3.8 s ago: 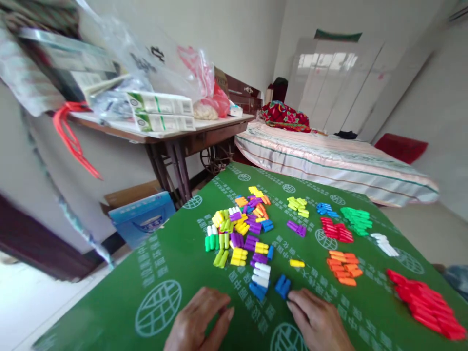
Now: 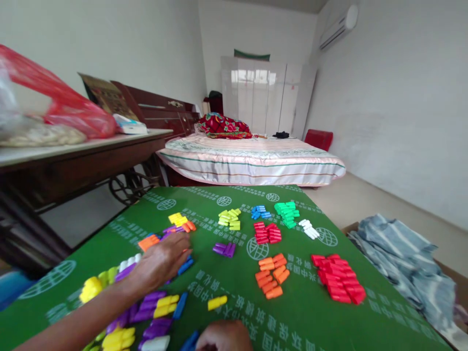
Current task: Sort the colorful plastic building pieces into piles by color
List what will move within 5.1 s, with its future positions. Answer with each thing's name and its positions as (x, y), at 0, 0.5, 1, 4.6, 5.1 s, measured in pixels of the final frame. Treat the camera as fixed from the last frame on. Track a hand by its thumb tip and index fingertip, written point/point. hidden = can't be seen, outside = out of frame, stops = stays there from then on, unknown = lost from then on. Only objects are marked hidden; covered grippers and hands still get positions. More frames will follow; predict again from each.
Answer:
white ribbed building piece: (156, 344) (156, 344) (156, 344) (315, 235) (317, 238)
left hand: (190, 252)/(191, 251) (31, 349)/(37, 348) (54, 342)/(64, 339) unknown

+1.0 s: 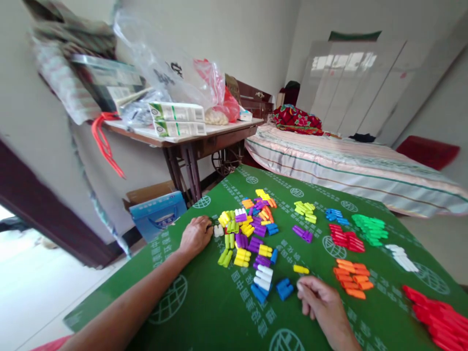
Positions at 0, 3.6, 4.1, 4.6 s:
white ribbed building piece: (263, 277) (402, 255) (406, 260) hidden
right hand: (298, 283)/(296, 291) (405, 252)/(400, 248) (402, 246)/(402, 244) (276, 224)/(271, 223)

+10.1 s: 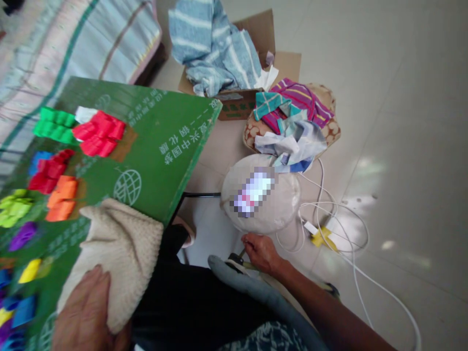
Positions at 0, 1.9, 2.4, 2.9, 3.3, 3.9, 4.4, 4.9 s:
folded beige cloth: (117, 258) outside hidden hidden hidden hidden hidden outside
left hand: (131, 305)/(108, 277) outside/(99, 334) unknown

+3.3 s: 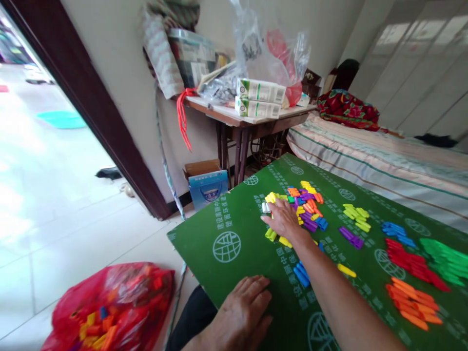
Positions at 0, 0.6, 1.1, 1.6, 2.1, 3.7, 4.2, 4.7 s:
white building piece: hidden (275, 203) (279, 202) (385, 245) outside hidden hidden hidden
small white building piece: hidden hidden hidden hidden hidden hidden (433, 263) (460, 275)
yellow building piece: (271, 198) (271, 198) (271, 198) (271, 198) (271, 188) (262, 191) (266, 191) (267, 192)
left hand: (265, 320)/(273, 301) (261, 259)/(267, 250) (258, 245)/(260, 236) (270, 198)/(266, 188) (275, 196)/(269, 186) (265, 192)/(262, 189) (270, 192)/(265, 190) (272, 193)/(267, 191)
right hand: (264, 218)/(266, 206) (274, 210)/(275, 213) (283, 204)/(278, 200) (386, 252)/(378, 238) outside (272, 192)/(269, 190) (429, 264)/(419, 252) (457, 277)/(450, 275)

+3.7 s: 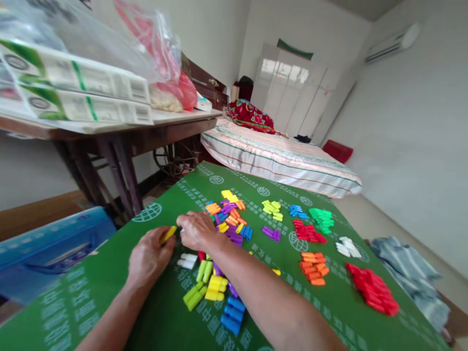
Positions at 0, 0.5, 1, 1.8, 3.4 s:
white building piece: (187, 260) (187, 260) (187, 260) (187, 260) (339, 243)
small white building piece: hidden (323, 236) (334, 234) hidden hidden
left hand: (173, 236)/(170, 230) (181, 232)/(176, 229) (183, 233)/(178, 229) (180, 238)/(180, 236) (182, 234)/(178, 232)
right hand: (183, 232)/(180, 228) (322, 238)/(316, 231) (334, 236)/(331, 235) (218, 264)/(218, 268) (343, 246)/(335, 241)

